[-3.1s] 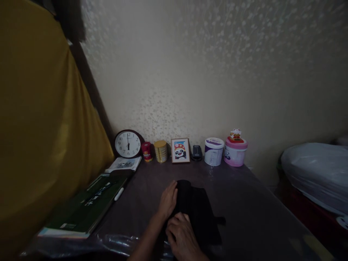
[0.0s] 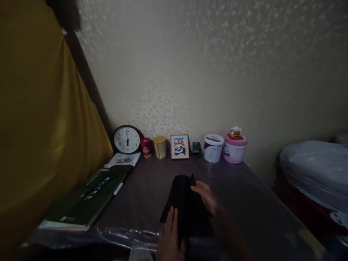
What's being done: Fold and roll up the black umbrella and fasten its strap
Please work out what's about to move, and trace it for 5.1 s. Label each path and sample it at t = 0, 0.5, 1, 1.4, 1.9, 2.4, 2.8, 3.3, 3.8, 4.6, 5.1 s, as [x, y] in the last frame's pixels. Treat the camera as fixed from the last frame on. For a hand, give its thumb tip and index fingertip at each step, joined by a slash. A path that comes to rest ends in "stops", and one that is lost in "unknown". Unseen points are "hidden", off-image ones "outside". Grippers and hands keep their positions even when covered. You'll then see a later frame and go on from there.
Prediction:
black folding umbrella: [183, 207] [182, 205] [181, 206] [181, 204] [182, 205] [184, 207] [185, 207] [185, 208] [183, 208] [183, 207] [190, 214]
left hand: [179, 239]/[175, 211] [178, 239]/[175, 217] [176, 249]/[177, 215] [172, 244]/[176, 214] [172, 243]/[174, 214] [174, 244]/[171, 222] [177, 219]/[178, 209] [181, 239]/[175, 211] [174, 242]/[172, 211] [170, 228]/[167, 203] [171, 228]/[173, 218]
right hand: [192, 187]/[190, 183] [174, 186]/[178, 179] [173, 188]/[177, 180] [182, 196]/[178, 195] [182, 180]/[180, 173] [172, 219]/[164, 216] [169, 247]/[161, 237] [209, 209]/[203, 206] [196, 210]/[190, 206] [198, 259]/outside unknown

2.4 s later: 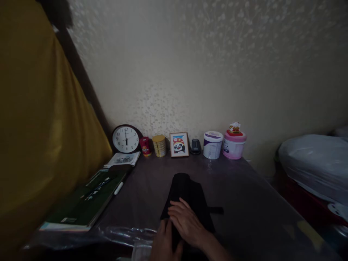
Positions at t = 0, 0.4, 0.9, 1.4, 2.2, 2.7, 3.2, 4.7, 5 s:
black folding umbrella: [185, 204] [186, 205] [186, 206] [184, 205] [183, 205] [191, 211] [184, 209] [185, 211] [186, 212]
left hand: [175, 241]/[173, 219] [178, 217]/[179, 207] [182, 236]/[176, 209] [176, 239]/[173, 209] [171, 226]/[168, 201] [172, 226]/[174, 215] unknown
right hand: [173, 217]/[165, 214] [171, 244]/[162, 235] [209, 205]/[204, 202] [197, 207]/[191, 204] [199, 255]/[195, 257] unknown

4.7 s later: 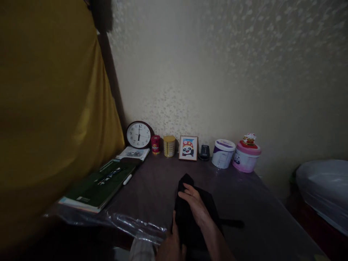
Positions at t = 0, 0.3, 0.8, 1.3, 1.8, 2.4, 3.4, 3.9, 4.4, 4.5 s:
black folding umbrella: [190, 215] [189, 215] [189, 216] [187, 212] [187, 213] [188, 214] [187, 208] stops
left hand: [178, 247]/[174, 216] [179, 248]/[175, 226] [180, 254]/[182, 216] [175, 246]/[175, 216] [174, 247]/[173, 217] [177, 249]/[171, 217] [177, 239]/[170, 212] stops
right hand: [181, 193]/[183, 185] [174, 196]/[177, 186] [171, 197]/[174, 187] [179, 211]/[174, 206] [178, 187]/[175, 186] [206, 201]/[200, 200] unknown

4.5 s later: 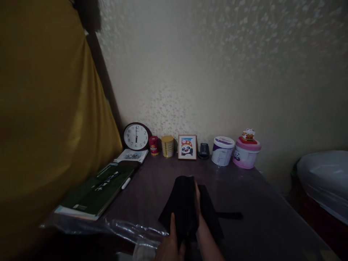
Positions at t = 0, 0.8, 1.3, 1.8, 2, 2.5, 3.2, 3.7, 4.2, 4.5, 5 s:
left hand: [179, 242]/[170, 215] [179, 244]/[172, 222] [178, 246]/[170, 224] [190, 233]/[189, 210] [184, 235]/[183, 210] [183, 239]/[181, 211] [177, 247]/[180, 211] [175, 242]/[180, 210] [175, 242]/[180, 210] [177, 240]/[179, 219] [175, 240]/[172, 221]
right hand: [185, 185]/[185, 180] [182, 175]/[180, 175] [177, 180]/[175, 182] [179, 181]/[176, 182] [179, 180]/[176, 181] [179, 186]/[174, 186] [210, 193]/[208, 189] [211, 211]/[210, 207] [201, 199]/[196, 193] [180, 193]/[183, 186] [171, 197]/[174, 188]

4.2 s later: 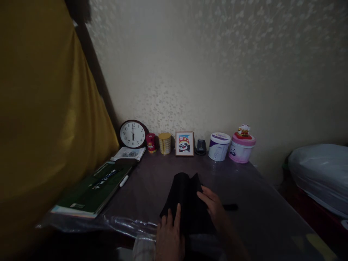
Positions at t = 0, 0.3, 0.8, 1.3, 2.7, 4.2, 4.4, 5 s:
left hand: [174, 234]/[178, 205] [176, 232]/[178, 213] [174, 232]/[171, 215] [185, 225]/[190, 211] [181, 223]/[181, 205] [182, 224]/[180, 207] [184, 222]/[181, 207] [177, 224]/[178, 207]
right hand: [198, 193]/[194, 188] [178, 188]/[181, 181] [169, 192]/[172, 184] [166, 199]/[164, 196] [199, 183]/[195, 179] unknown

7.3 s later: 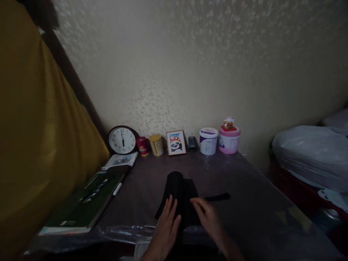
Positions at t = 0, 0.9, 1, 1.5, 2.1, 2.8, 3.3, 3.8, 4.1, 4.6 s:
left hand: [178, 217]/[176, 201] [169, 228]/[167, 204] [169, 228]/[167, 204] [169, 228]/[167, 203] [170, 229]/[165, 206] [169, 229]/[166, 210] [171, 232]/[166, 206] [168, 236]/[166, 209] [168, 237]/[165, 207] [169, 233]/[162, 209]
right hand: [194, 206]/[189, 206] [186, 200]/[181, 197] [188, 196]/[184, 192] [195, 189]/[194, 188] [183, 187]/[184, 181] [166, 191]/[166, 183] [164, 196]/[161, 193] [170, 196]/[164, 194] [172, 176]/[169, 172] [173, 182]/[169, 178]

